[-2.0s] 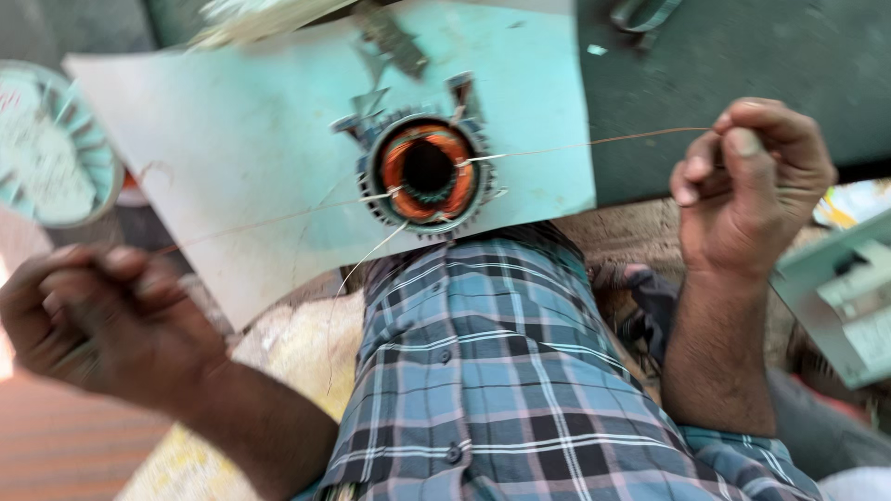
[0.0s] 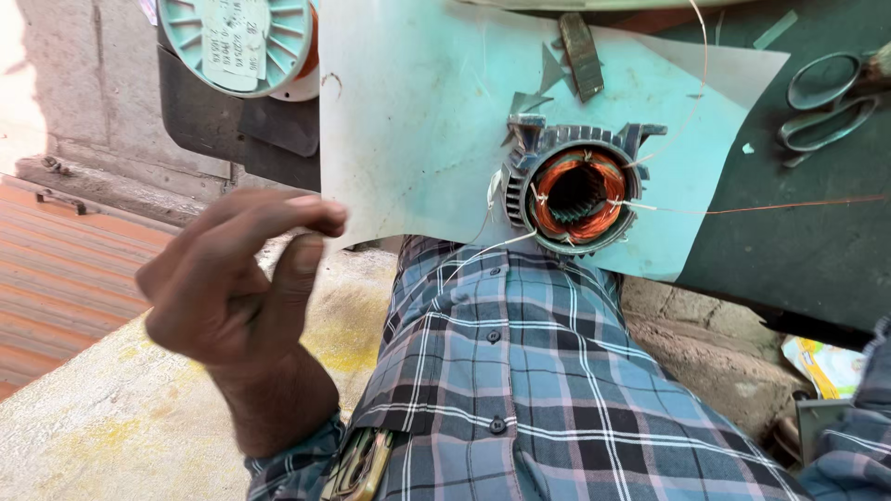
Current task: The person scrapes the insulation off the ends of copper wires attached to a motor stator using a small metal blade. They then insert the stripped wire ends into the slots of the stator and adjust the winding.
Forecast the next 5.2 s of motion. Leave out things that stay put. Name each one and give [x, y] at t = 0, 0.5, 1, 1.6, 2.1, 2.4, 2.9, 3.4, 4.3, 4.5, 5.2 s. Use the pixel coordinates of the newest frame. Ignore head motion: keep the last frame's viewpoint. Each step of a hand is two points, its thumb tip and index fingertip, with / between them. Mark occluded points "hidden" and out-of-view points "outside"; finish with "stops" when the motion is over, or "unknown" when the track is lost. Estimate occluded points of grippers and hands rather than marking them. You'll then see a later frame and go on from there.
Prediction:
small flat metal blade: hidden hidden [641, 284] [585, 225] [563, 213] [566, 212] [568, 212] [572, 210] [570, 215] [548, 217] [504, 220]
thin copper lead wire: [480, 230] [486, 234] [491, 237] [512, 232] [529, 235] [523, 231] [509, 230] [504, 226] [493, 224] [497, 219] [502, 215]
left hand: [319, 230]/[308, 204] [471, 178]/[518, 140] [449, 250]/[455, 243] [446, 244]/[446, 259] [443, 268]/[454, 285] [439, 264]/[444, 277] [434, 261]/[438, 275] [416, 251]/[418, 271] [397, 255]/[401, 272] [392, 254]/[395, 272] [391, 248]/[398, 269]
right hand: outside [750, 160]/[777, 143] [636, 306]/[652, 282] [565, 264]/[602, 226] [551, 253]/[587, 211] [548, 255]/[587, 217] [534, 259]/[572, 220] [528, 260]/[562, 215] [533, 259]/[564, 220] [536, 260]/[572, 219] [520, 257]/[548, 212]

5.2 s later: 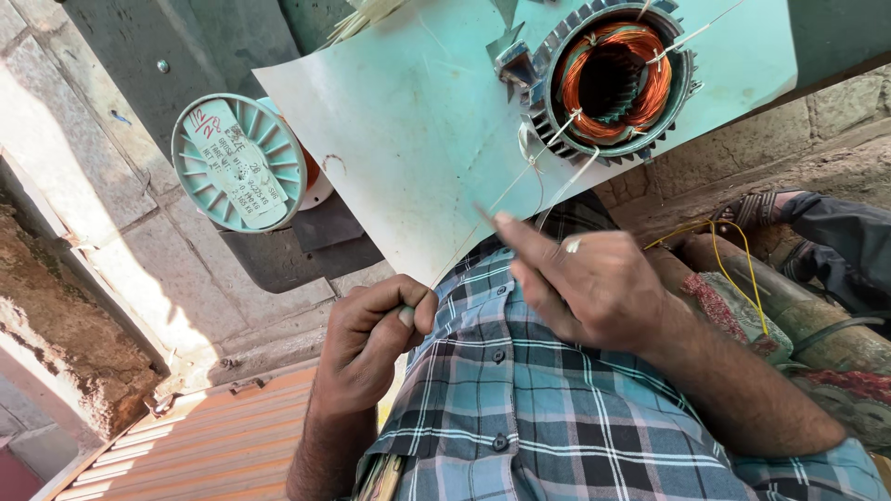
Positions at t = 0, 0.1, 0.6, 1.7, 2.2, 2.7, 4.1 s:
small flat metal blade: [490, 220] [546, 157] [509, 199] [543, 148] [527, 197] hidden [523, 211]
thin copper lead wire: [494, 206] [487, 213] [479, 218] [497, 211] [499, 210] [520, 199] hidden
left hand: [409, 311]/[427, 325] [407, 312]/[427, 324] [403, 314]/[425, 325] [429, 353]/[402, 362] [423, 349]/[400, 362] [421, 345]/[404, 362] [382, 324]/[396, 305]
right hand: [532, 242]/[527, 184] [530, 232]/[529, 173] [511, 269]/[516, 249] [517, 239]/[526, 214] [518, 222]/[533, 165] [496, 260]/[505, 253] [534, 249]/[543, 187]

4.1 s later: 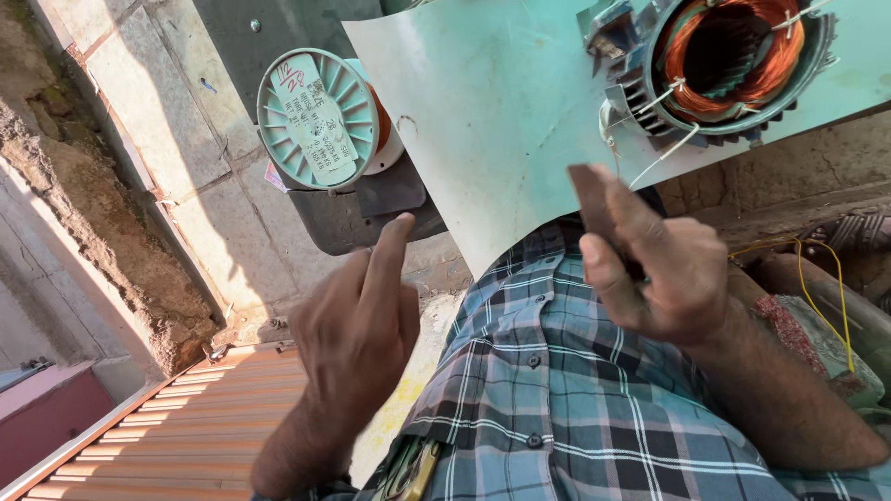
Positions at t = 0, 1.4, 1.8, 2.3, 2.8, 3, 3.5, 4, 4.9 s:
small flat metal blade: [592, 202] [648, 143] [574, 216] [733, 223] [573, 261] [721, 157] [674, 191] [633, 230] [623, 247]
thin copper lead wire: hidden [577, 197] [576, 208] [576, 226] [694, 208] [643, 240] [637, 222] [633, 225] [655, 209]
left hand: [432, 297]/[448, 281] [463, 337]/[438, 348] [419, 292]/[444, 288] [516, 387]/[479, 390] [535, 384]/[496, 393] [544, 381]/[502, 391] [521, 371]/[484, 379] [537, 362]/[499, 361] [534, 346]/[501, 356]
right hand: [597, 243]/[617, 178] [623, 171]/[696, 107] [562, 256]/[576, 198] [689, 252]/[763, 188] [555, 265]/[579, 224] [625, 200]/[709, 137] [635, 224]/[731, 162] [609, 263]/[639, 205] [605, 289]/[608, 232]

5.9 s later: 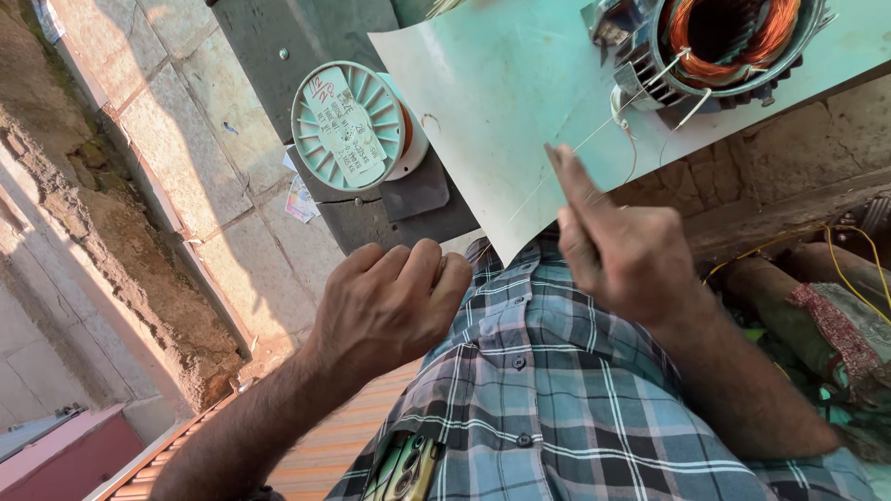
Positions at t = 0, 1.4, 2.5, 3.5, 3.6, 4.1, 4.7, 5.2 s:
small flat metal blade: [560, 170] [856, 279] [599, 103] [618, 124] [588, 150] [627, 94] hidden hidden
thin copper lead wire: [536, 188] [758, 184] [533, 192] [550, 180] [537, 179] [554, 168] [577, 161] [605, 148]
left hand: [438, 272]/[439, 274] [651, 165]/[672, 174] [487, 322]/[470, 319] [493, 324]/[471, 318] [484, 320]/[468, 312] [484, 325]/[456, 340] [487, 305]/[461, 307] [509, 291]/[491, 283]
right hand: [551, 221]/[551, 157] [879, 267]/[874, 254] [609, 159]/[606, 118] [618, 157]/[600, 120] [599, 188]/[588, 156] [627, 128]/[622, 94] [574, 227]/[586, 217] [599, 217]/[606, 194]

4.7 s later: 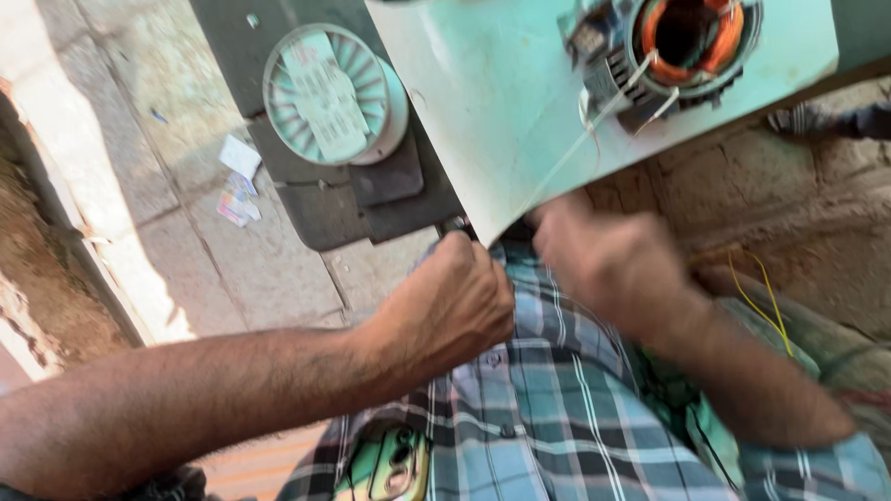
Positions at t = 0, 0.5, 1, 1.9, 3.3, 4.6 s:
small flat metal blade: hidden hidden [593, 160] [581, 185] hidden hidden
thin copper lead wire: [560, 164] [584, 155] [578, 151] [580, 142] [545, 178] [541, 175]
left hand: [464, 299]/[439, 299] [486, 286]/[470, 276] [478, 258]/[455, 262] [469, 215]/[485, 197] [530, 296]/[490, 300] [517, 311]/[480, 334]
right hand: [551, 227]/[562, 218] [571, 220]/[578, 200] [589, 197]/[586, 192] [590, 199]/[568, 199] [584, 189]/[595, 198] [561, 176]/[576, 179]

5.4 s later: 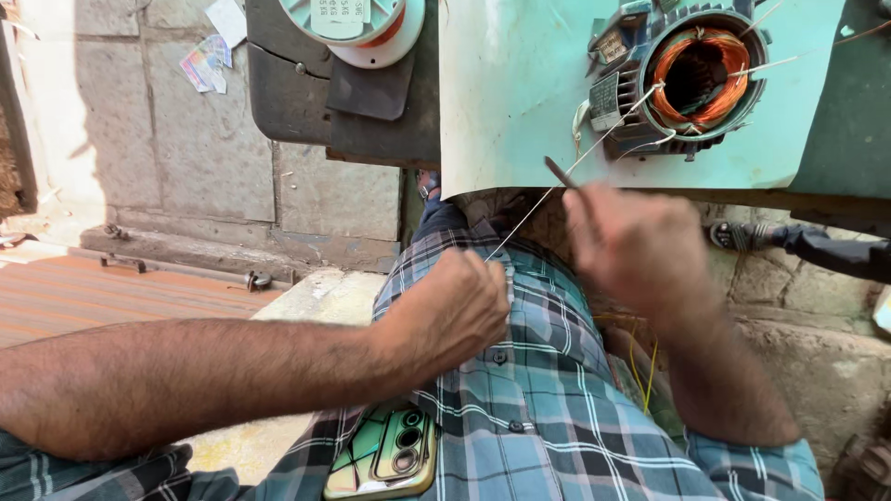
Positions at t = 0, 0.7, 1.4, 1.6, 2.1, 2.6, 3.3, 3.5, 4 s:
small flat metal blade: [565, 181] hidden hidden [584, 185] hidden hidden hidden hidden [623, 181]
thin copper lead wire: [553, 189] [567, 183] [589, 164] [585, 176] [591, 174] [582, 179] [592, 188] [578, 185] [578, 191]
left hand: [469, 313]/[437, 301] [453, 328]/[431, 315] [454, 228]/[451, 256] [458, 220]/[454, 254] [466, 224]/[458, 254] [490, 319]/[476, 309] [480, 314]/[468, 303] [479, 317]/[465, 302] [458, 239]/[488, 204]
right hand: [558, 216]/[577, 226] [515, 274]/[524, 275] [551, 232]/[549, 229] [555, 236]/[554, 234] [555, 229]/[559, 245] [585, 204]/[587, 210] [540, 244]/[548, 247] [558, 225]/[566, 240] [609, 216]/[579, 209]

